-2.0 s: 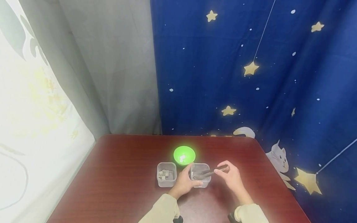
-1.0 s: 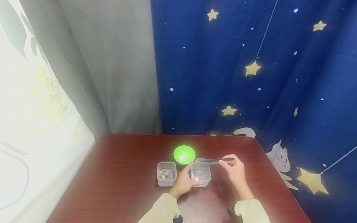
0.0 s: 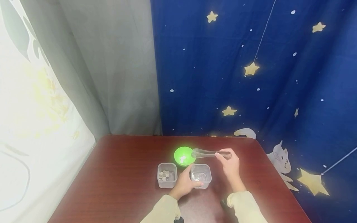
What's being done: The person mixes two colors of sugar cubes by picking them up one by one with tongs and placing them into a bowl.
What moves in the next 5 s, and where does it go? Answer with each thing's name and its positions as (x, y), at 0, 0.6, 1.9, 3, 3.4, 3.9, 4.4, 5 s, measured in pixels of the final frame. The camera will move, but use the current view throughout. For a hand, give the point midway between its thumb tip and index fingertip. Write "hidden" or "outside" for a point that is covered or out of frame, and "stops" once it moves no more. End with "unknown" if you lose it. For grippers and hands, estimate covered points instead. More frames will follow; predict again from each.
metal tongs: (211, 154) (209, 153) (213, 164) (211, 171) (210, 170) (210, 170) (212, 169) (213, 163)
right hand: (215, 153) (214, 153) (218, 163) (213, 169) (212, 168) (212, 168) (214, 167) (218, 162)

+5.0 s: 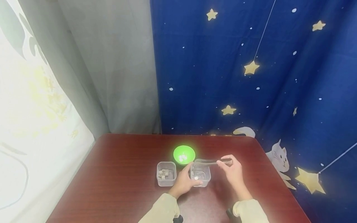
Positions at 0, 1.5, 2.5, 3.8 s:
metal tongs: (212, 162) (209, 147) (210, 153) (211, 165)
right hand: (217, 161) (214, 146) (214, 152) (214, 163)

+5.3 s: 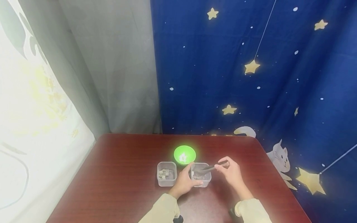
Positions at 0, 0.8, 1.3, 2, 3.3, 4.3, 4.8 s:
metal tongs: (212, 168) (213, 161) (213, 158) (210, 150) (212, 156) (212, 167) (209, 171)
right hand: (214, 165) (218, 160) (218, 156) (215, 151) (217, 156) (215, 165) (211, 169)

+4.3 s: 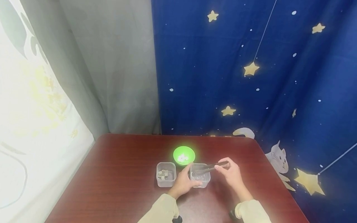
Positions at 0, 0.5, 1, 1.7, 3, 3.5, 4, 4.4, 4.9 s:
metal tongs: (211, 167) (209, 172) (208, 172) (211, 168) (212, 155) (210, 150) (209, 150) (212, 154) (212, 161)
right hand: (214, 165) (211, 169) (210, 170) (214, 165) (217, 154) (216, 150) (215, 150) (216, 154) (216, 161)

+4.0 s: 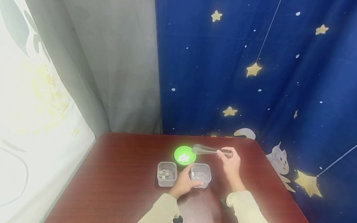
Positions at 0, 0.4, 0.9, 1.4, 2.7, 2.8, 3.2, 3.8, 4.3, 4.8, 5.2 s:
metal tongs: (211, 151) (213, 155) (213, 162) (213, 166) (210, 173) (210, 173) (211, 171) (213, 163) (214, 160) (213, 155) (212, 152)
right hand: (217, 151) (218, 155) (218, 161) (217, 165) (212, 171) (212, 171) (213, 168) (217, 162) (217, 158) (217, 154) (217, 151)

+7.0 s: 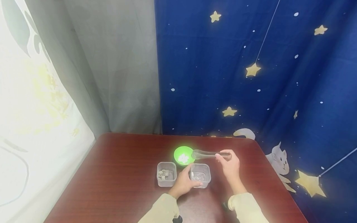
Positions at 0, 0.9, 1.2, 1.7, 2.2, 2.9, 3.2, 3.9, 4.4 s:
metal tongs: (211, 155) (212, 163) (213, 166) (213, 171) (211, 172) (211, 169) (211, 166) (210, 155) (208, 149)
right hand: (216, 154) (216, 163) (217, 165) (216, 168) (213, 170) (213, 167) (214, 163) (214, 154) (212, 148)

